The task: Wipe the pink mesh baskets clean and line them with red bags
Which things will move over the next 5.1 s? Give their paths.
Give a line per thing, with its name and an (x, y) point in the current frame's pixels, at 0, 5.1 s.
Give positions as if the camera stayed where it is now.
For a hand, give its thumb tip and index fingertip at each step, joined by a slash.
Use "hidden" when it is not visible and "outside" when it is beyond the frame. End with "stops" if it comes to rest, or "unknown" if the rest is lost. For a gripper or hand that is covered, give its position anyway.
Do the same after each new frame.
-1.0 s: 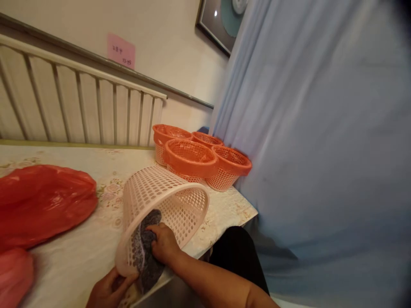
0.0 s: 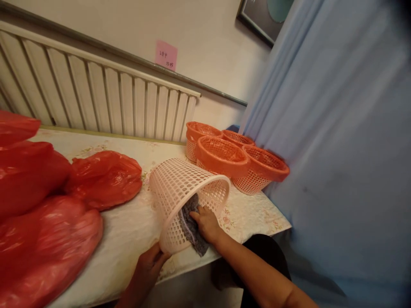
left hand: (171, 251)/(171, 252) (161, 248)/(162, 251)

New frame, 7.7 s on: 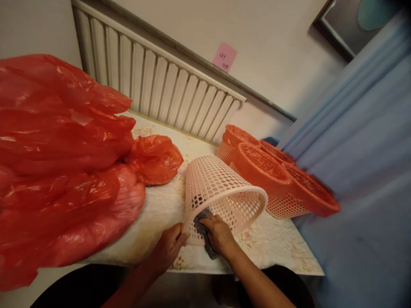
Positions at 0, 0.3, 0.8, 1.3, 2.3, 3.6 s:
pale pink mesh basket: (220, 198) (225, 199) (226, 201) (227, 203) (227, 216) (236, 219)
gray cleaning cloth: (205, 231) (211, 235) (202, 231) (201, 238) (214, 245) (283, 263)
left hand: (187, 232)/(186, 240) (196, 246)/(198, 238) (186, 230)/(181, 235) (195, 243)/(196, 239) (200, 257)/(197, 251) (219, 248)/(210, 248)
right hand: (212, 233)/(200, 222) (217, 231)/(209, 215) (211, 236)/(199, 218) (207, 233)/(199, 214) (224, 255)/(210, 235) (295, 270)/(286, 245)

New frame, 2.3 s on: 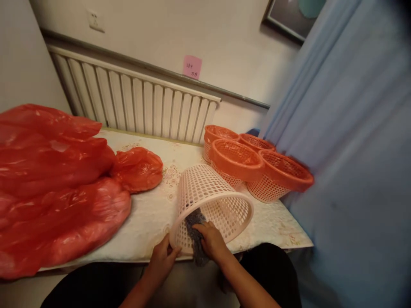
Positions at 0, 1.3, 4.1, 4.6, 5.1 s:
pale pink mesh basket: (209, 208) (207, 207) (185, 178) stops
gray cleaning cloth: (197, 234) (247, 235) hidden hidden hidden
filled red plastic bag: (50, 150) (50, 150) outside outside outside
left hand: (180, 244)/(179, 240) (178, 228)/(175, 230) outside outside outside
right hand: (207, 241)/(193, 226) (257, 238)/(250, 220) (110, 180)/(105, 178) unknown

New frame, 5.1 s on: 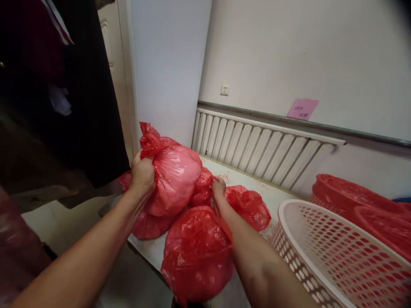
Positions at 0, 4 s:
filled red plastic bag: (172, 175) (222, 198)
left hand: (156, 151)/(155, 150) (364, 229)/(337, 218)

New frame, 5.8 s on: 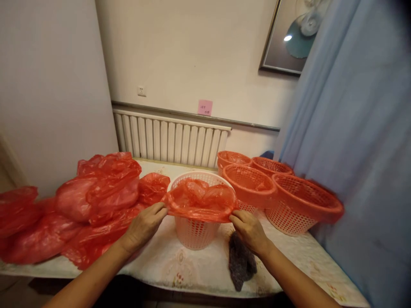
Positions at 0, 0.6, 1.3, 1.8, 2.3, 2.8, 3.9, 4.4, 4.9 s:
empty red plastic bag: (201, 200) (201, 204) (199, 203) (201, 209) (201, 212) (202, 206) (203, 203) (203, 203) (204, 214)
left hand: (164, 217)/(166, 216) (160, 223)/(167, 221) (177, 213)/(177, 209) (185, 231)/(185, 218) (185, 241)/(183, 228) (174, 221)/(175, 211) (166, 197)/(165, 193) (169, 193)/(169, 197) (161, 199)/(159, 196)
right hand: (235, 222)/(228, 221) (239, 226)/(231, 226) (231, 231)/(223, 221) (225, 236)/(224, 238) (220, 231)/(223, 219) (232, 215)/(235, 208) (238, 203)/(237, 200) (235, 196)/(234, 197) (242, 205)/(244, 206)

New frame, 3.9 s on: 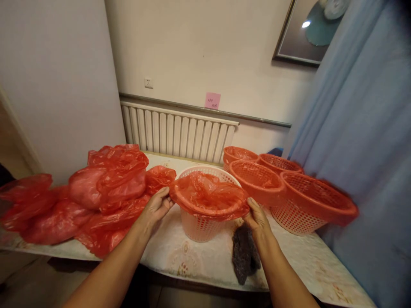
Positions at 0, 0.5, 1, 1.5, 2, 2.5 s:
pale pink mesh basket: (207, 209) (207, 209) (208, 217) (212, 216) (218, 214) (218, 206)
empty red plastic bag: (209, 197) (210, 197) (211, 208) (212, 213) (211, 215) (207, 209)
left hand: (173, 189)/(171, 185) (175, 186)/(176, 189) (168, 191)/(166, 188) (211, 189)/(214, 183) (213, 190)/(212, 189) (213, 170)/(212, 170)
right hand: (246, 199)/(244, 195) (242, 191)/(241, 192) (249, 201)/(251, 202) (249, 196)/(247, 195) (250, 195)/(246, 194) (248, 192)/(244, 191)

